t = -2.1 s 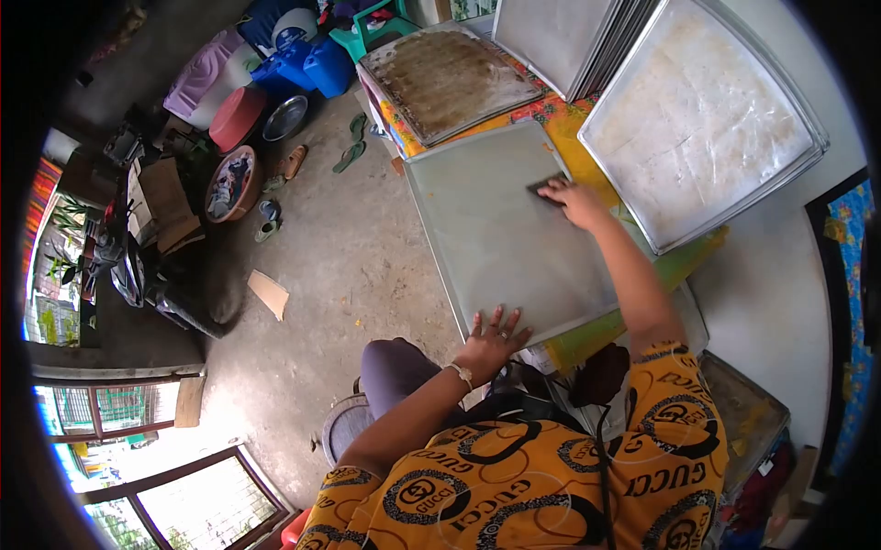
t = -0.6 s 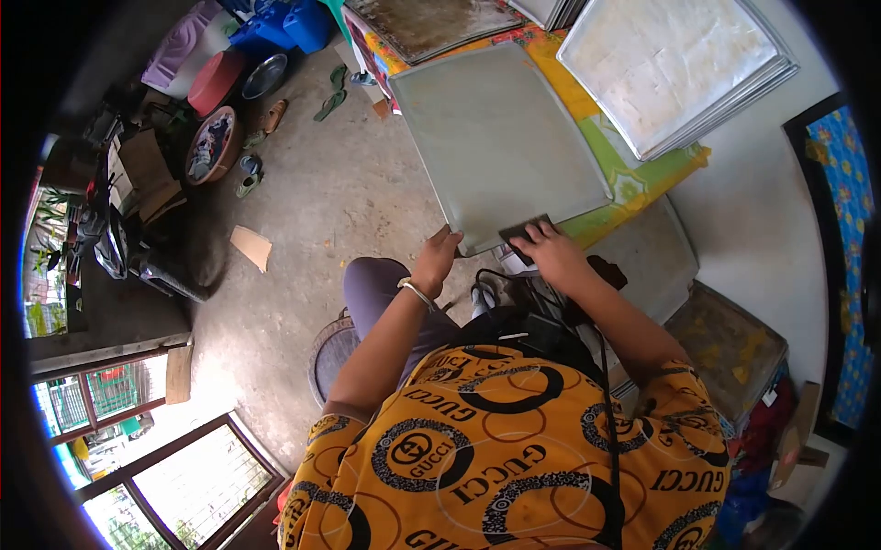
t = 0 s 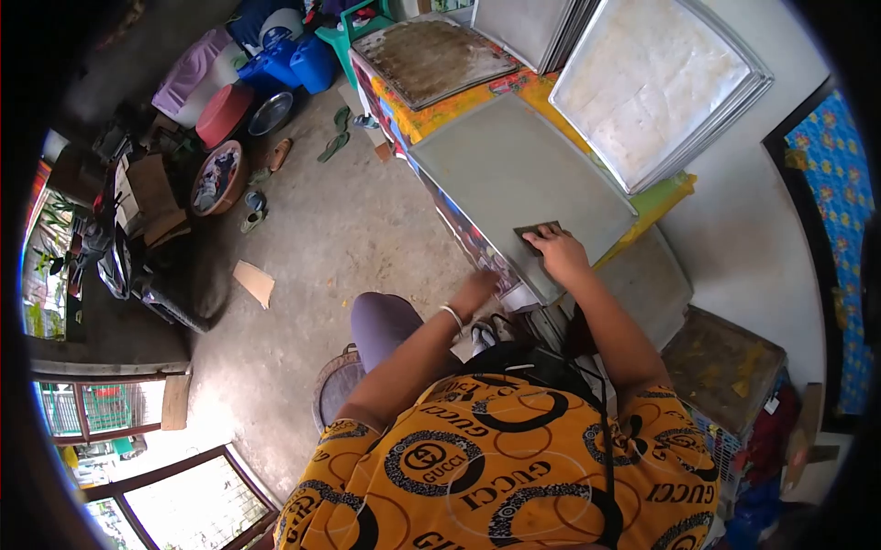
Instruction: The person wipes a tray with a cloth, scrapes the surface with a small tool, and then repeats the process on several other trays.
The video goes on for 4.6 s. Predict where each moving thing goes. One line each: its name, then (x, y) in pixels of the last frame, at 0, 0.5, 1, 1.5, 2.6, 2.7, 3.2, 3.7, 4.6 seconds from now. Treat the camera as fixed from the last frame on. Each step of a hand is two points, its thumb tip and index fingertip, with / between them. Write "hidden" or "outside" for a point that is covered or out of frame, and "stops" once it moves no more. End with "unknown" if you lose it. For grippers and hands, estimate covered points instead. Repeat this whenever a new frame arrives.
grey metal baking tray: (520, 190) (517, 195) (498, 210) stops
small dark square scraper: (538, 235) (541, 251) (533, 224) (460, 291) (428, 202) (429, 202) (424, 182) (421, 189) (439, 232)
left hand: (495, 277)/(498, 276) (455, 220)/(459, 219) (484, 297)/(490, 284) (376, 269)/(397, 259) stops
right hand: (546, 250)/(528, 235) (546, 265)/(529, 251) (537, 233)/(523, 226) (460, 303)/(455, 287) (429, 214)/(420, 201) (429, 216)/(419, 200) (414, 191)/(417, 186) (410, 198)/(417, 194) (442, 237)/(429, 226)

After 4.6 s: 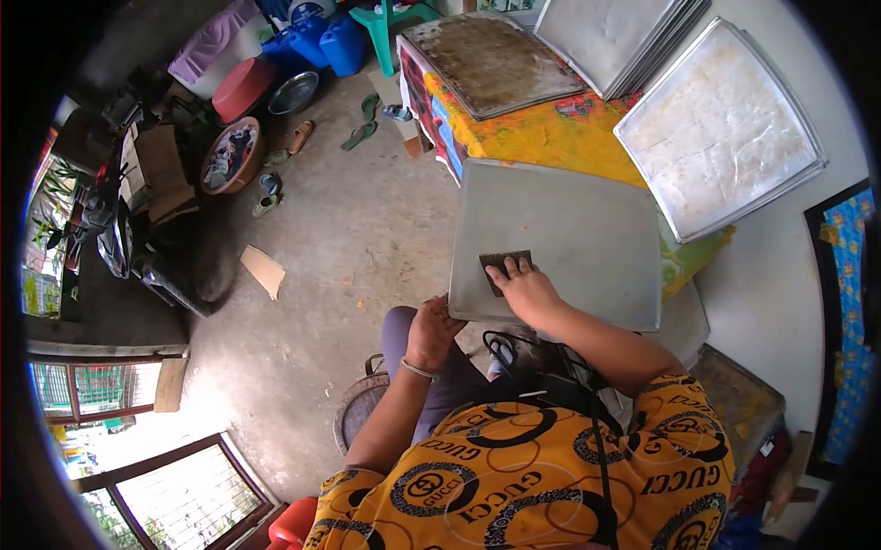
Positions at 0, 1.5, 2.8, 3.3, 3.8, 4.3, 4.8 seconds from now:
small dark square scraper: (505, 269) (533, 169) (509, 258) (560, 252) (483, 303) (412, 323) (419, 320)
dark red cloth: (660, 406) (660, 406) (660, 406) (660, 406) (639, 367) (637, 357) (606, 356)
left hand: (434, 298)/(458, 295) (436, 301)/(459, 294) (419, 298)/(444, 294) (463, 294)/(471, 287) (448, 294)/(459, 285) (395, 323)/(399, 312) (425, 319)/(427, 309)
right hand: (508, 276)/(494, 261) (548, 178)/(526, 168) (517, 265)/(509, 259) (566, 251)/(555, 241) (637, 353)/(644, 345) (644, 356)/(651, 356) (617, 355)/(620, 305)

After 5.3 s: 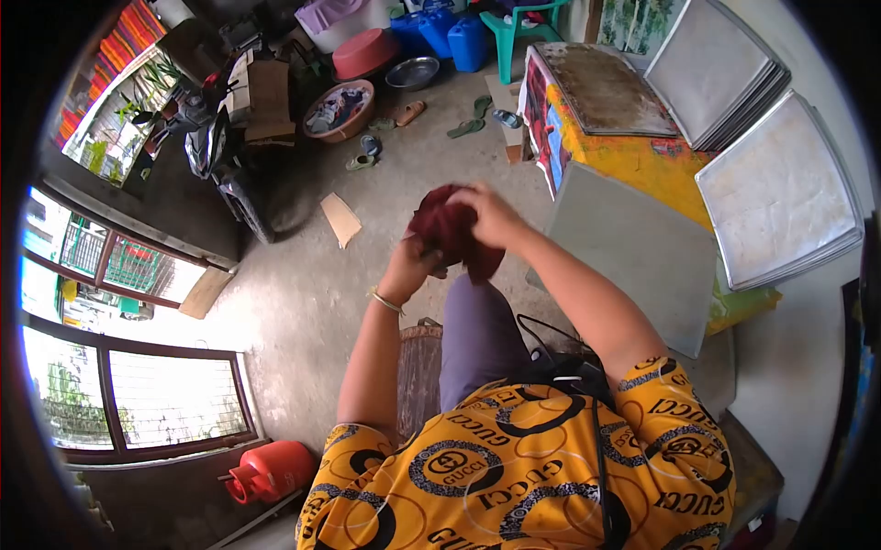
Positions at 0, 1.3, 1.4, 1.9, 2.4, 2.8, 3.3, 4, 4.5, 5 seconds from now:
small dark square scraper: hidden (527, 144) (511, 150) (656, 214) (730, 306) (750, 316) (745, 306) stops
dark red cloth: (454, 230) (643, 286) (681, 290) (701, 277) (694, 285) (694, 285) (694, 285) (701, 259) (572, 161) (712, 304)
left hand: (440, 253)/(444, 242) (525, 152)/(534, 140) (520, 165)/(516, 164) (659, 218)/(659, 221) (624, 194)/(623, 204) (530, 309)/(522, 296) (524, 202)/(511, 208) (560, 197)/(562, 206) (562, 196)/(565, 202) (530, 216)/(537, 244)
right hand: (462, 222)/(453, 198) (662, 302)/(661, 267) (698, 302)/(707, 272) (706, 264)/(712, 252) (739, 324)/(735, 325) (749, 329)/(745, 330) (711, 295)/(736, 282) (694, 240)/(718, 246) (555, 160)/(568, 149) (723, 291)/(728, 296)

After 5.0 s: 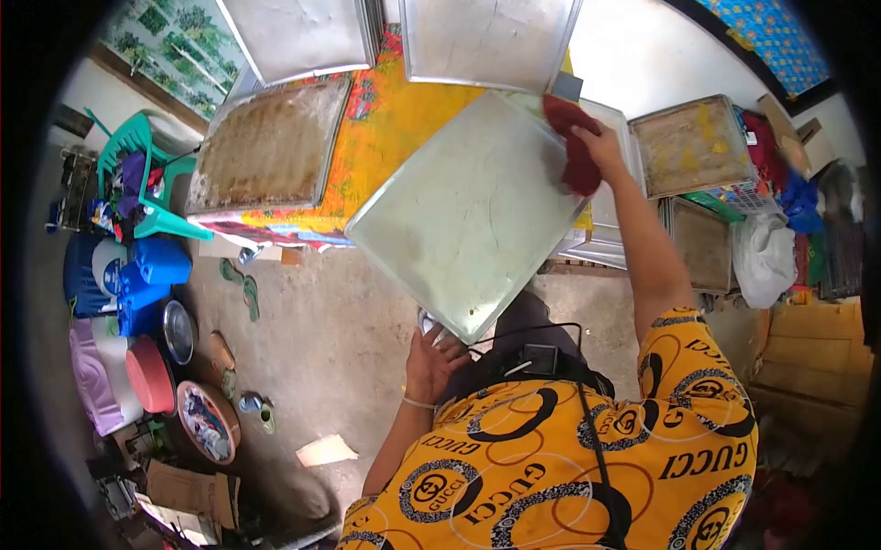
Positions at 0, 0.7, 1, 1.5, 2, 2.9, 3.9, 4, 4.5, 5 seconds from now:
dark red cloth: (574, 142) (361, 336) (551, 165) (463, 269) (351, 318) (309, 369) (357, 212) (382, 130) (501, 146) (509, 135)
left hand: (418, 327)/(447, 322) (392, 348)/(428, 317) (432, 351)/(476, 336) (419, 352)/(465, 329) (405, 366)/(447, 331) (423, 424)/(416, 422) (338, 218)/(304, 199) (374, 137)/(330, 115) (513, 189)/(467, 138) (543, 135)/(530, 106)
right hand: (572, 127)/(574, 119) (362, 331)/(352, 308) (559, 154)/(561, 140) (461, 296)/(469, 261) (352, 310)/(342, 287) (301, 345)/(293, 337) (451, 182)/(427, 158) (523, 146)/(515, 129) (568, 174)/(570, 154) (541, 186)/(547, 157)

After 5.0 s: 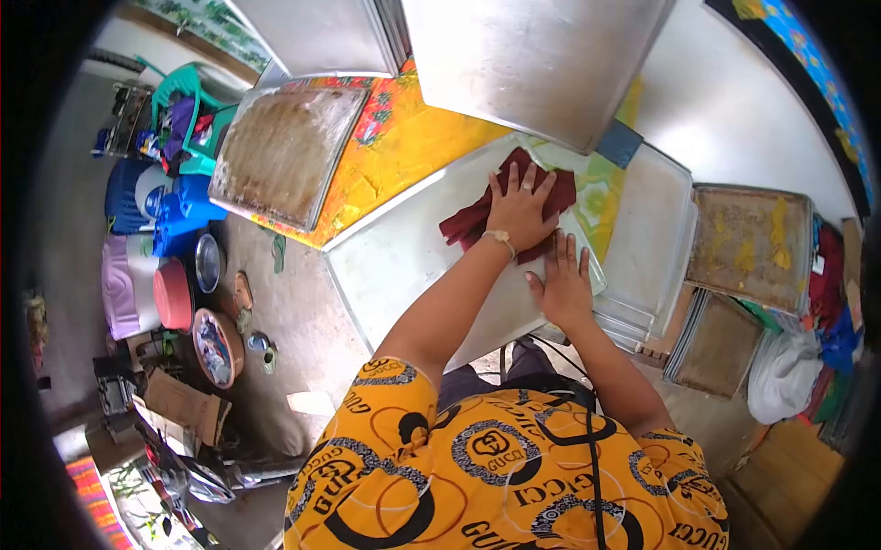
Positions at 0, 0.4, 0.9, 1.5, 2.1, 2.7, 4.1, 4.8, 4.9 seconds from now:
dark red cloth: (516, 203) (396, 242) (372, 333) (451, 414) (489, 335) (487, 193) (655, 405) (628, 390) (630, 398)
left hand: (556, 215)/(552, 173) (426, 229)/(401, 200) (394, 328)/(361, 306) (449, 425)/(443, 409) (431, 302)/(409, 272) (437, 282)/(420, 251) (315, 343)/(316, 344) (366, 391)/(376, 362) (380, 365)/(405, 350)

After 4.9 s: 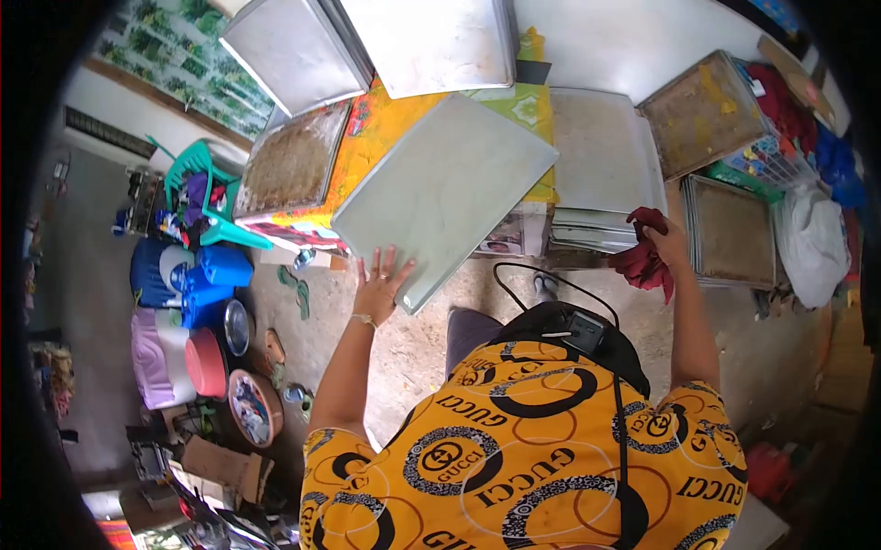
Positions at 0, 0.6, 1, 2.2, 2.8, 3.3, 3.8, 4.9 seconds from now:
grey metal baking tray: (440, 197) (355, 166) (439, 109) (327, 103) (418, 94) (462, 95) (552, 138) (237, 118)
dark red cloth: (644, 254) (621, 192) (307, 230) (570, 77) (629, 104) (652, 118) (736, 112) (502, 9)
left hand: (390, 292)/(408, 259) (207, 182)/(239, 163) (194, 294)/(198, 211) (128, 375)/(117, 306) (239, 224)/(250, 201) (229, 234)/(242, 201) (315, 138)/(329, 123) (150, 217)/(157, 194)
right hand: (645, 228)/(649, 218) (627, 165)/(629, 151) (327, 298)/(216, 274) (583, 85)/(603, 50) (653, 54)/(636, 60) (686, 70)/(664, 65) (727, 99)/(707, 73) (465, 4)/outside

